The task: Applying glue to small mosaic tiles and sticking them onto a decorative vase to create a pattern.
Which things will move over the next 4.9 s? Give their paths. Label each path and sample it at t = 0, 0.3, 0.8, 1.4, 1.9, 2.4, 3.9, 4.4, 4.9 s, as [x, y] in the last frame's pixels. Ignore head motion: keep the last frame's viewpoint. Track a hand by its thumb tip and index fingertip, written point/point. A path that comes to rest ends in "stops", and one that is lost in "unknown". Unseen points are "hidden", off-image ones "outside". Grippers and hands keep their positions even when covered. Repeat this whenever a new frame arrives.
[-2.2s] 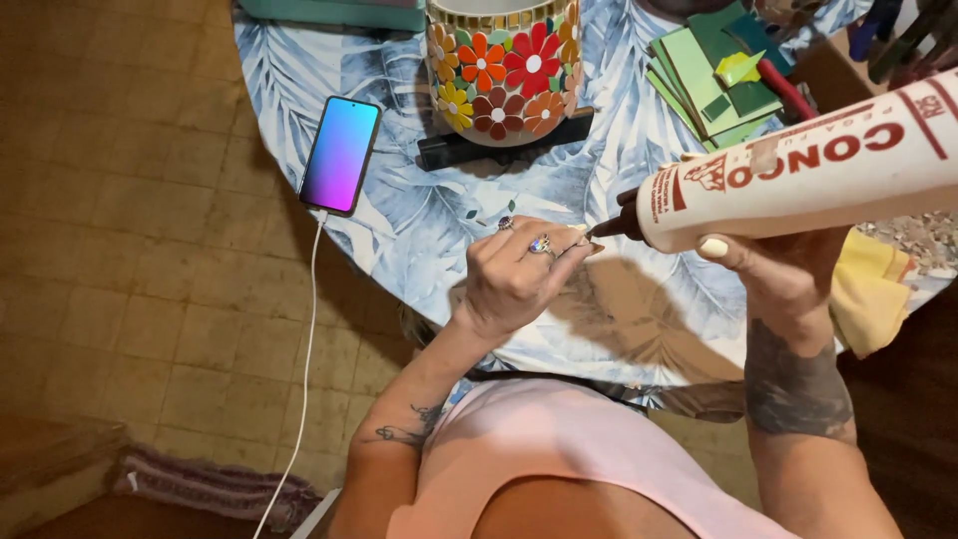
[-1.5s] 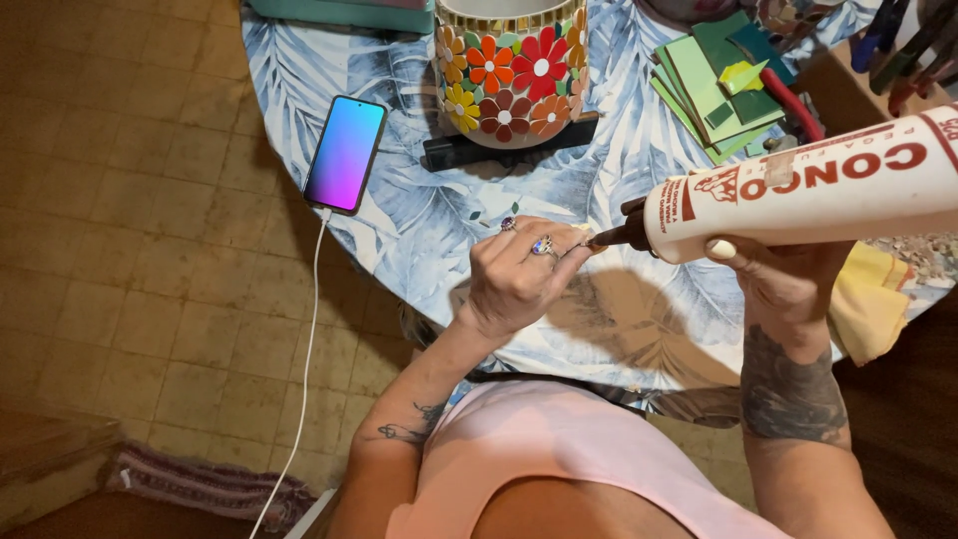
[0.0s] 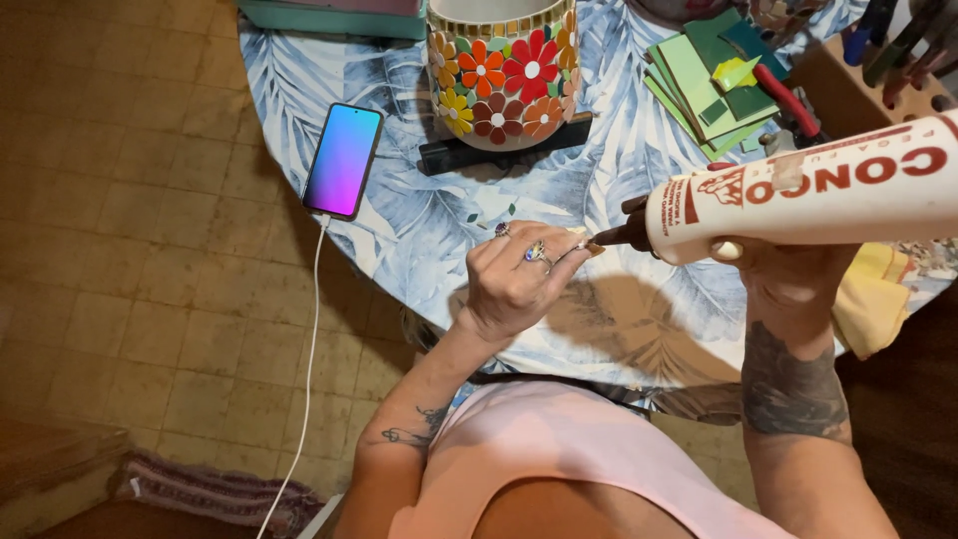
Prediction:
white glue bottle: [808, 190] [812, 192] [813, 189] [654, 120] [567, 96] stops
small dark green mosaic tile: [585, 243] [587, 244] [587, 243] [571, 212] [544, 172] [516, 122] [499, 93] stops
left hand: [594, 245]/[575, 239] [596, 246]/[579, 236] [599, 248]/[578, 241] [560, 202]/[562, 209] [535, 174]/[545, 183] [496, 169]/[497, 158] [529, 170]/[491, 100] [530, 169]/[492, 99] unknown
right hand: [715, 259]/[825, 193] [730, 253]/[806, 177] [726, 246]/[847, 146] [659, 134]/[696, 113] [556, 172]/[556, 176] [527, 116]/[527, 119] [509, 92]/[511, 87] stops

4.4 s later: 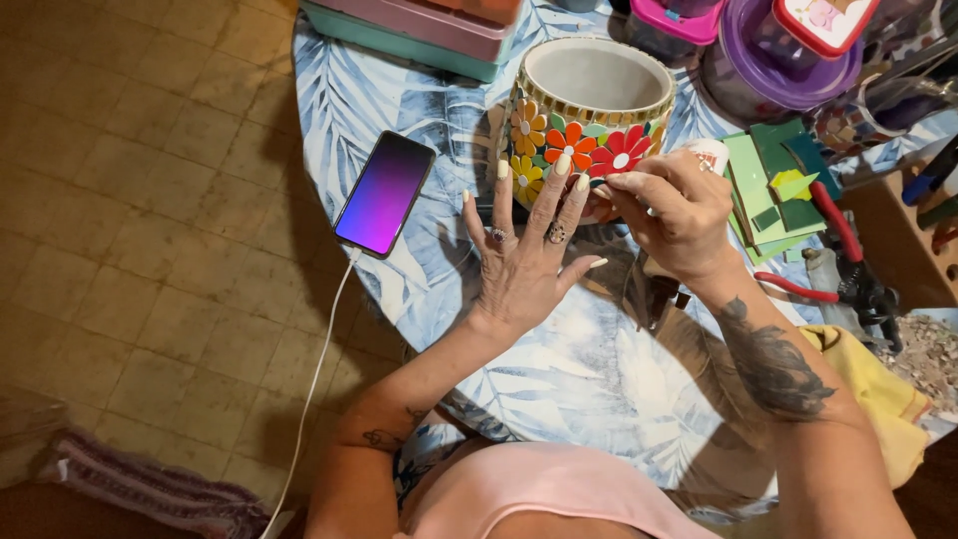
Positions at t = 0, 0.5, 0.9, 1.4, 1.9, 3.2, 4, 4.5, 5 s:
small dark green mosaic tile: [597, 183] [597, 182] [596, 182] [597, 183] [598, 181] [605, 184] [594, 185] [592, 185] [621, 199]
right hand: [606, 184]/[615, 181] [607, 182]/[612, 179] [607, 185]/[614, 182] [608, 191]/[615, 185] [614, 191]/[612, 184] [611, 193]/[619, 181] [608, 191]/[613, 180] [607, 193]/[609, 183] [634, 207]/[636, 196]

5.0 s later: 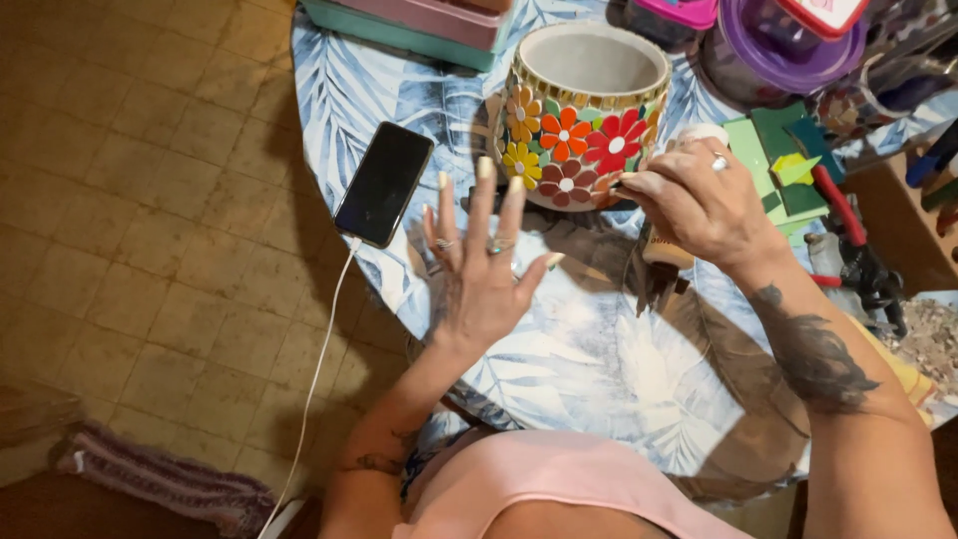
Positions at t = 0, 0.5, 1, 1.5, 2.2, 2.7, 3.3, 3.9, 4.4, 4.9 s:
small dark green mosaic tile: [617, 183] [636, 282] [634, 307] [590, 296] [557, 301] [555, 310] stops
small green leaf-shaped mosaic tile: hidden [552, 269] [552, 269] [552, 269] [552, 269] [552, 269] [557, 268] [580, 180] stops
left hand: [551, 251]/[525, 185] [504, 286]/[492, 307] [511, 299]/[507, 300] [487, 284]/[478, 274] [481, 288]/[474, 271] [488, 294]/[481, 279] [490, 287]/[483, 264] [550, 257]/[547, 225] [564, 234]/[567, 192] [567, 228]/[572, 184]
right hand: [629, 189]/[630, 178] [648, 286]/[646, 278] [645, 308]/[647, 304] [606, 296]/[600, 290] [565, 304]/[569, 306] [570, 338]/[571, 331] [563, 273]/[564, 265] [585, 181]/[597, 172] [585, 175]/[586, 164] [588, 173]/[595, 164]

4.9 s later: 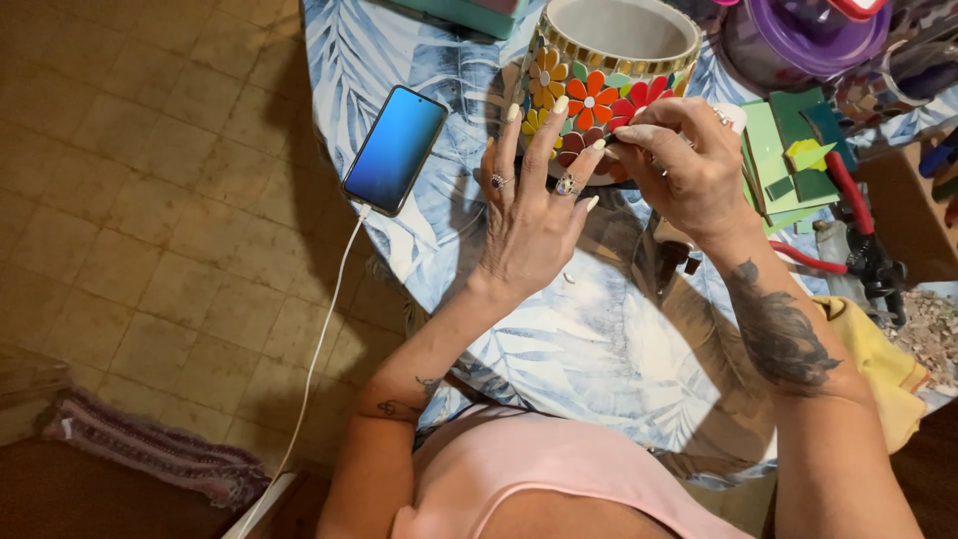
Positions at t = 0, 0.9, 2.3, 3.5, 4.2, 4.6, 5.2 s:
small green leaf-shaped mosaic tile: [611, 138] [616, 136] [615, 210] [558, 236] [590, 251] [616, 289] [629, 299]
left hand: [586, 195]/[597, 147] [590, 194]/[602, 144] [519, 182]/[505, 178] [515, 249]/[506, 232] [569, 268]/[561, 248] [611, 294]/[608, 287] [626, 294]/[609, 298]
right hand: [615, 136]/[623, 126] [627, 133]/[634, 125] [618, 216]/[618, 201] [567, 247]/[562, 230] [598, 259]/[598, 232] [632, 293]/[623, 289] [703, 200]/[715, 199]

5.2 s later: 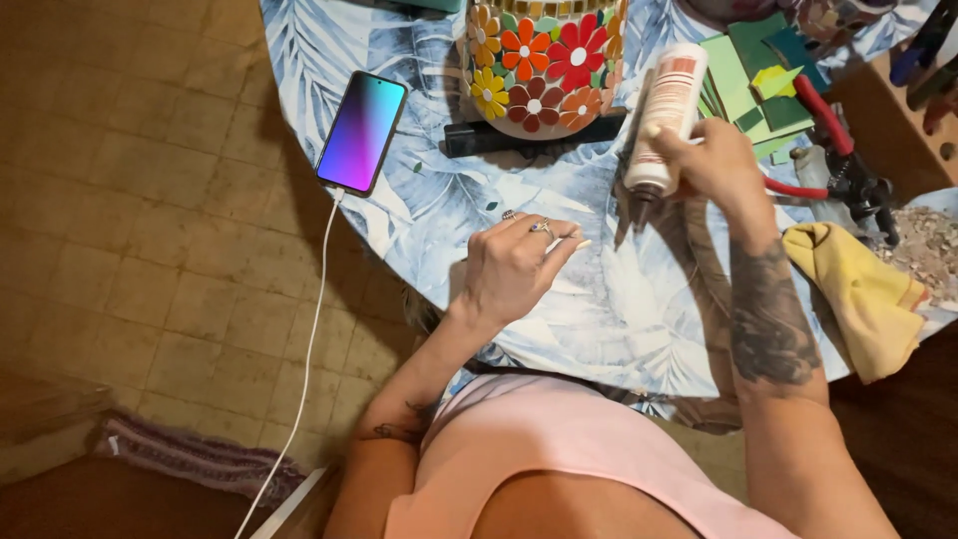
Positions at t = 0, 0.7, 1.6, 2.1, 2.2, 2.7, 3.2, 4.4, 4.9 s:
white glue bottle: [665, 123] [809, 162] [814, 164] [815, 165] [814, 165] [817, 169] [818, 174] [799, 96] [665, 148]
small green leaf-shaped mosaic tile: [578, 235] [593, 236] [592, 234] [595, 236] [595, 236] [597, 237] [599, 235] [598, 236] [584, 209]
left hand: [578, 233]/[562, 239] [587, 231]/[572, 236] [595, 234]/[564, 256] [597, 234]/[561, 261] [598, 235]/[561, 262] [601, 238]/[559, 265] [603, 236]/[562, 263] [601, 241]/[590, 241] [578, 202]/[583, 225]
right hand: [656, 137]/[673, 137] [769, 208]/[873, 114] [761, 208]/[914, 131] [765, 203]/[907, 130] [767, 203]/[905, 138] [767, 204]/[903, 129] [771, 208]/[879, 128] [725, 165]/[750, 123] [651, 183]/[659, 167]

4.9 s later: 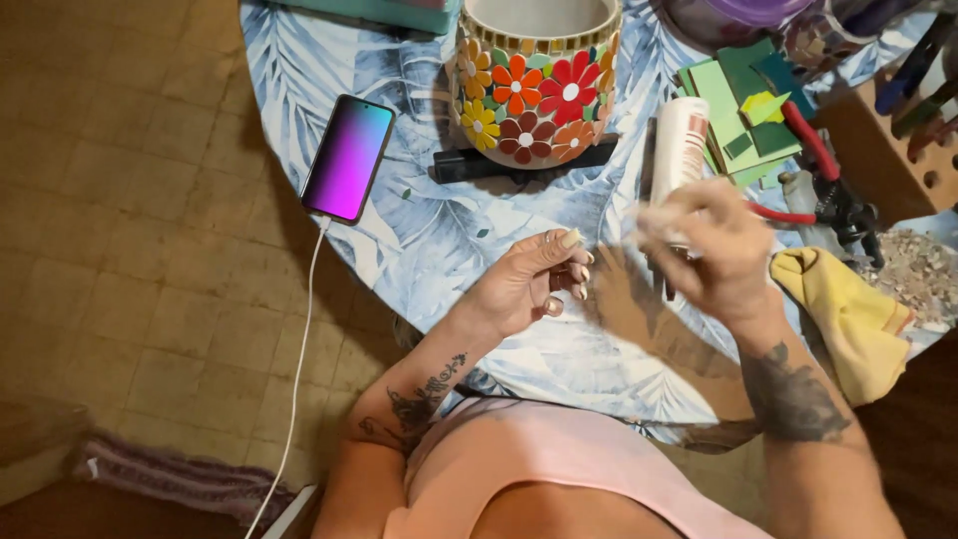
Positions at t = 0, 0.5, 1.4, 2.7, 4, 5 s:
small green leaf-shaped mosaic tile: [578, 243] [566, 229] [540, 132] [531, 124] stops
left hand: [572, 237]/[577, 258] [566, 230]/[559, 249] [539, 210]/[524, 178] [534, 174]/[520, 131] stops
right hand: [645, 221]/[653, 205] [580, 234]/[571, 238] [546, 137]/[549, 132] [541, 140]/[553, 128] [545, 126]/[546, 113] [541, 128]/[544, 113]

